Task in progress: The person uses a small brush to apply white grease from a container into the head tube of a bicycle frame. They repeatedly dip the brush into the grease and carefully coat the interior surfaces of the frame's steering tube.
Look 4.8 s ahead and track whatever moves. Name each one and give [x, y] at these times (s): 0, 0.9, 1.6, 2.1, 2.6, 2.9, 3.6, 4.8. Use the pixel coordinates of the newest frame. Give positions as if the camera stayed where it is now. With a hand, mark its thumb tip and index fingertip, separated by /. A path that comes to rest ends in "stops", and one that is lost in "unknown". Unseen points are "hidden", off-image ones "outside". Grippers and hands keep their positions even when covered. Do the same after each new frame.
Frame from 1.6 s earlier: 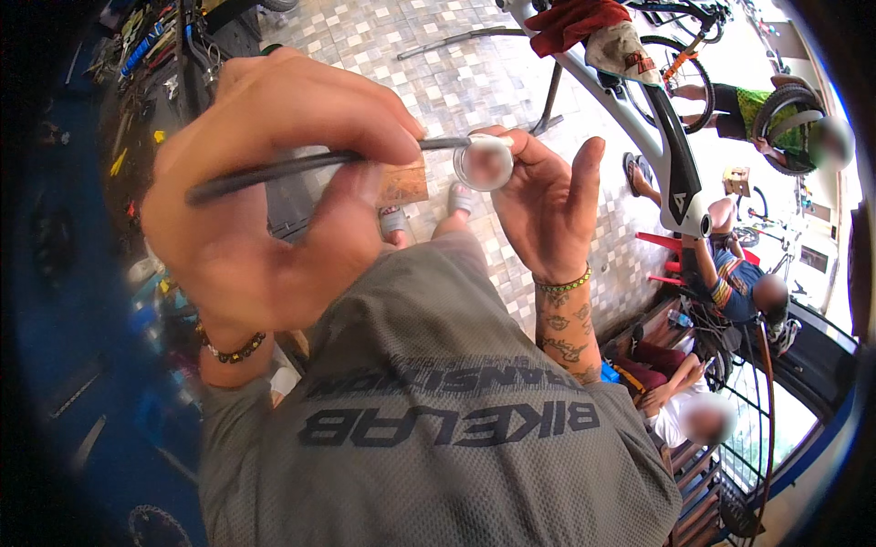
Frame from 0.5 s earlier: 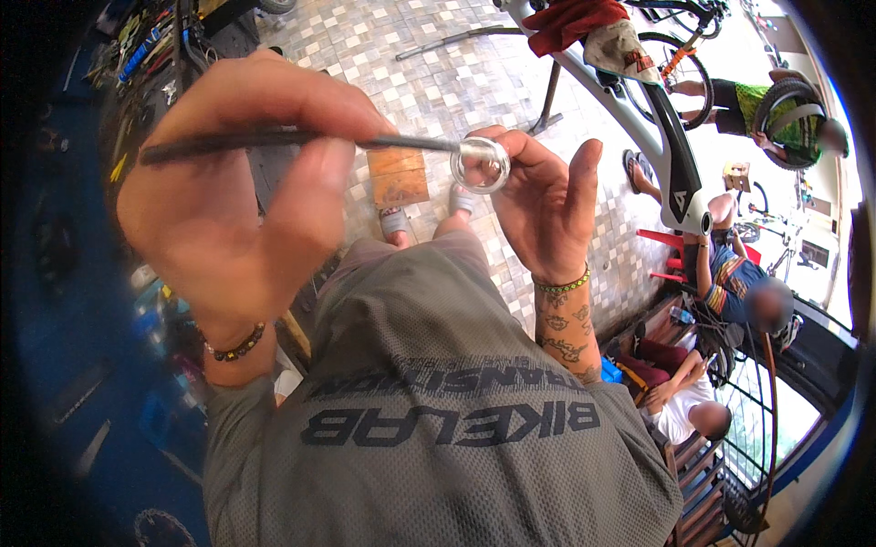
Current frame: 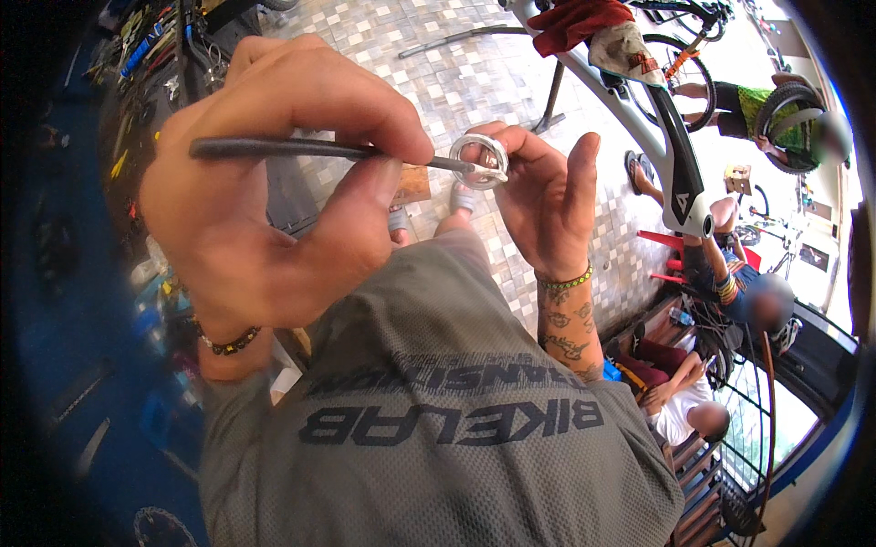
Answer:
thin black-handled brush: [367, 153] [349, 112] [362, 114] [324, 109] [309, 104] [349, 146] [356, 200] [178, 241]
silver headset bearing ring: [479, 161] [477, 163] [474, 167] [473, 169] [469, 167] [468, 158] [476, 155] [463, 126]
left hand: [350, 176]/[384, 139] [331, 127]/[358, 97] [347, 126]/[371, 97] [300, 110]/[322, 90] [281, 112]/[298, 83] [328, 152]/[347, 130] [339, 197]/[360, 184] [178, 240]/[177, 234]
right hand: [611, 137]/[479, 156] [599, 130]/[479, 158] [597, 134]/[474, 165] [599, 133]/[474, 169] [595, 136]/[469, 166] [596, 133]/[467, 158] [602, 140]/[480, 146] [575, 106]/[468, 123]

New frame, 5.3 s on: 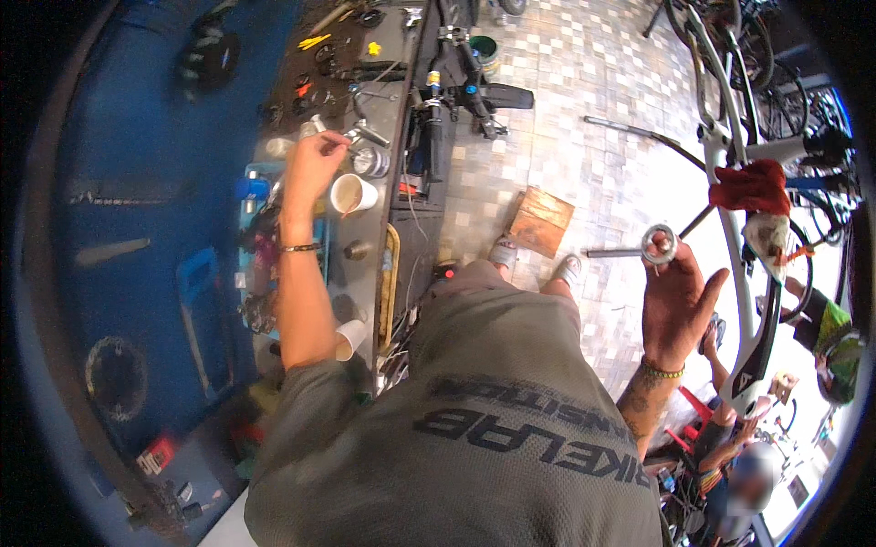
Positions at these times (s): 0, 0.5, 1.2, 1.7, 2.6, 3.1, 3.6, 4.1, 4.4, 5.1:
thin black-handled brush: [341, 145] [337, 110] [615, 227] [614, 185] [612, 187] [609, 210] [602, 237] [613, 238] [604, 257] [612, 258]
silver headset bearing ring: [658, 243] [653, 248] [664, 267] [665, 272] [664, 272] [662, 270] [661, 259] [652, 248] [657, 247] [665, 248]
left hand: [343, 147]/[344, 143] [303, 109]/[313, 99] [597, 226]/[618, 208] [599, 186]/[616, 168] [600, 188]/[615, 171] [595, 206]/[616, 187] [587, 236]/[612, 222] [601, 238]/[625, 231] [596, 252]/[622, 251] [603, 255]/[632, 254]
right hand: [728, 275]/[671, 243] [720, 291]/[648, 257] [690, 336]/[654, 276] [688, 346]/[657, 280] [688, 350]/[656, 280] [686, 342]/[654, 278] [709, 319]/[651, 264] [711, 293]/[653, 251] [718, 297]/[655, 249] [717, 302]/[660, 249]

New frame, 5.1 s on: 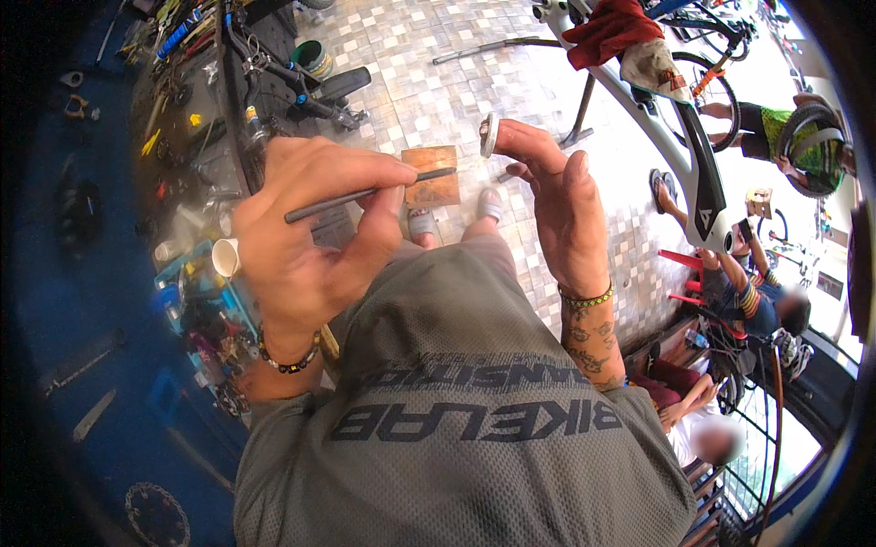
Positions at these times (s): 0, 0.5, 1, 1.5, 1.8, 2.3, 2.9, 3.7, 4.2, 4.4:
thin black-handled brush: [387, 186] [391, 172] [165, 212] [213, 221] [167, 223] [389, 122] [384, 124] [404, 109] [431, 115] [491, 104]
silver headset bearing ring: [489, 134] [488, 130] [520, 126] [505, 122] [506, 93] [501, 76] [506, 76] [508, 71] [543, 87] [605, 105]
left hand: [384, 189]/[400, 169] [388, 181]/[399, 162] [156, 207]/[159, 203] [214, 222]/[214, 216] [163, 227]/[163, 220] [356, 140]/[363, 117] [352, 143]/[356, 119] [380, 127]/[384, 104] [376, 132]/[380, 106] [422, 107]/[434, 88]
right hand: [587, 154]/[492, 139] [583, 150]/[493, 139] [627, 152]/[536, 128] [611, 139]/[517, 119] [620, 114]/[518, 86] [617, 120]/[514, 76] [622, 139]/[521, 75] [627, 127]/[524, 68] [626, 150]/[548, 87] [655, 177]/[597, 106]

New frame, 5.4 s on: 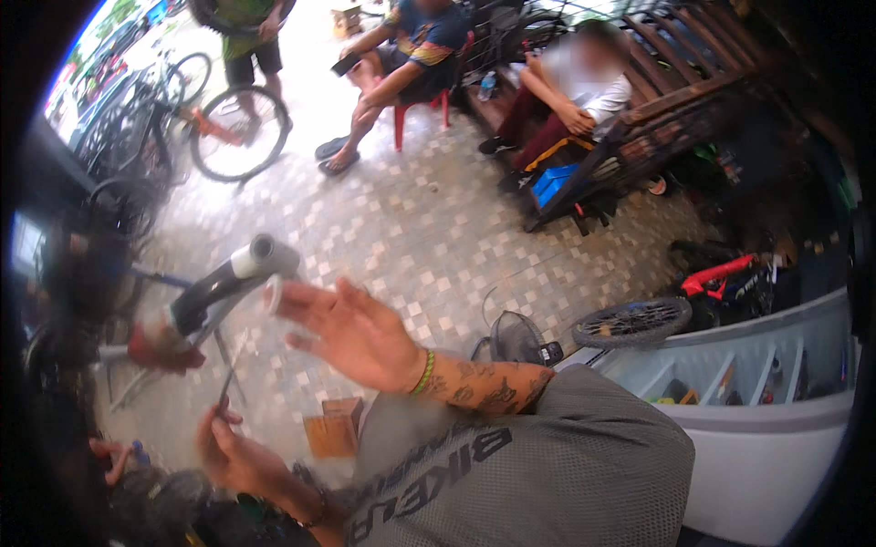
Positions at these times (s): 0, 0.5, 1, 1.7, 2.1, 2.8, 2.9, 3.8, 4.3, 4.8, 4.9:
thin black-handled brush: [230, 376] [275, 333] [311, 321] [320, 307] [301, 305] [313, 322] [307, 309] [361, 321] [347, 323] [323, 323] [338, 329]
silver headset bearing ring: [274, 295] [350, 253] [363, 242] [370, 240] [357, 245] [359, 246] [384, 241] [414, 243] [412, 245] [401, 248] [399, 247]
left hand: [216, 417]/[209, 400] [267, 358]/[257, 346] [302, 341]/[294, 329] [298, 334]/[294, 321] [272, 338]/[269, 323] [288, 339]/[285, 327] [289, 335]/[281, 325] [349, 345]/[349, 326] [340, 342]/[340, 323] [321, 344]/[317, 326] [333, 349]/[330, 329]
right hand: [352, 271]/[285, 282] [401, 221]/[349, 245] [412, 210]/[361, 233] [417, 206]/[371, 232] [407, 211]/[360, 233] [412, 210]/[368, 234] [419, 209]/[387, 232] [424, 205]/[427, 239] [425, 204]/[420, 239] [423, 203]/[406, 245] [423, 202]/[402, 245]

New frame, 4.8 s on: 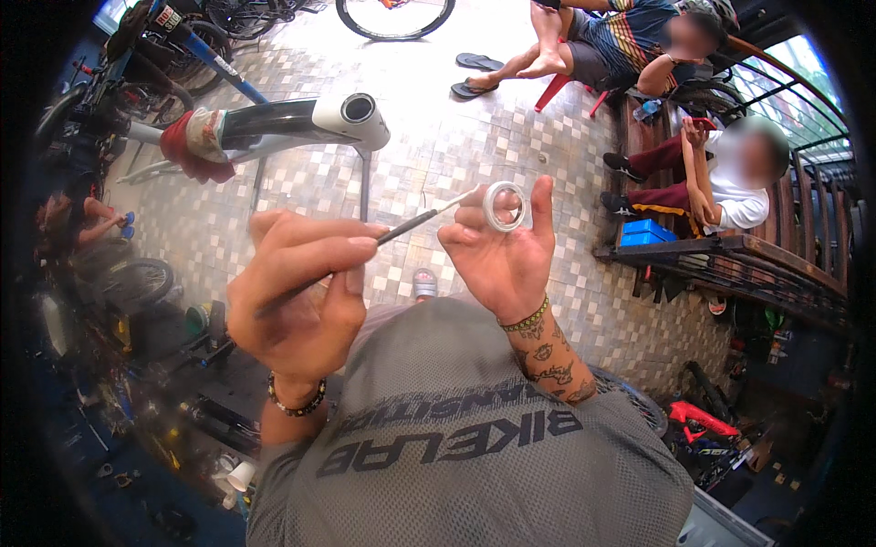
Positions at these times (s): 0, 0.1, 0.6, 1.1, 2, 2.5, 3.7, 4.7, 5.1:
thin black-handled brush: [376, 242] [389, 260] [325, 216] [338, 255] [236, 285] [233, 313] [237, 303] [218, 233] [321, 72]
silver headset bearing ring: [504, 206] [503, 204] [466, 219] [439, 205] [350, 106] [359, 107] stops
left hand: [358, 262]/[369, 244] [368, 275]/[382, 258] [307, 246]/[301, 219] [312, 273]/[316, 251] [218, 308]/[213, 295] [218, 333]/[212, 322] [226, 315]/[225, 305] [208, 270]/[211, 243] [339, 86]/[335, 79]
right hand: [554, 177]/[516, 209] [555, 176]/[511, 206] [555, 243]/[474, 220] [434, 291]/[449, 216] [373, 113]/[361, 106] [380, 103]/[367, 105] [372, 118]/[381, 116] [386, 93]/[394, 93] [374, 93]/[383, 98]

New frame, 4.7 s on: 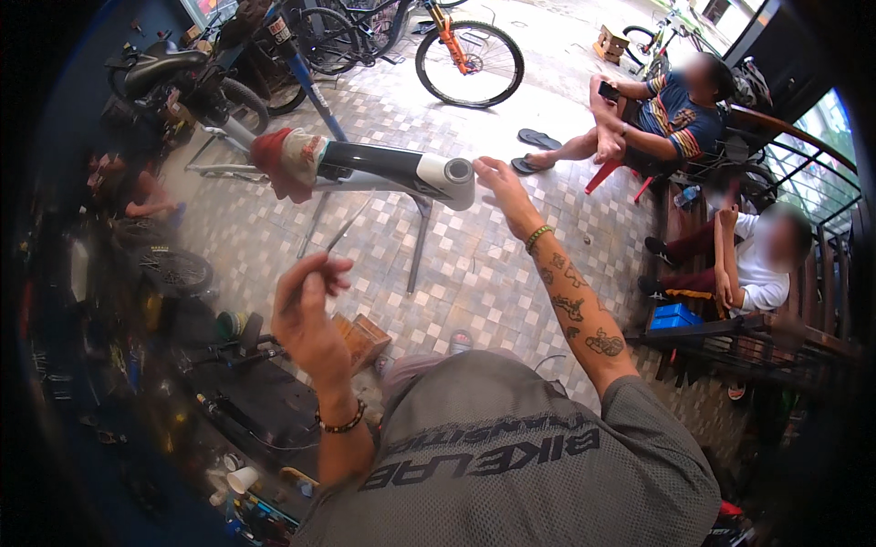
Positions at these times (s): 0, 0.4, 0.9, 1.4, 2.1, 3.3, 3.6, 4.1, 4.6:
thin black-handled brush: [333, 243] [428, 129] [436, 150] [436, 148] [430, 149] [433, 140] [437, 143] [430, 137] [353, 184]
left hand: [314, 272]/[323, 249] [442, 146]/[437, 139] [448, 166]/[439, 162] [446, 179]/[440, 162] [442, 172]/[436, 159] [452, 164]/[438, 159] [457, 179]/[437, 161] [443, 163]/[434, 153] [368, 187]/[372, 188]
right hand: [479, 161]/[480, 162] [468, 159]/[469, 164] [459, 164]/[454, 181] [458, 181]/[466, 178] [457, 175]/[458, 177] [537, 233]/[512, 239] [549, 273]/[527, 279] [556, 286]/[536, 291] [498, 278]/[490, 282]

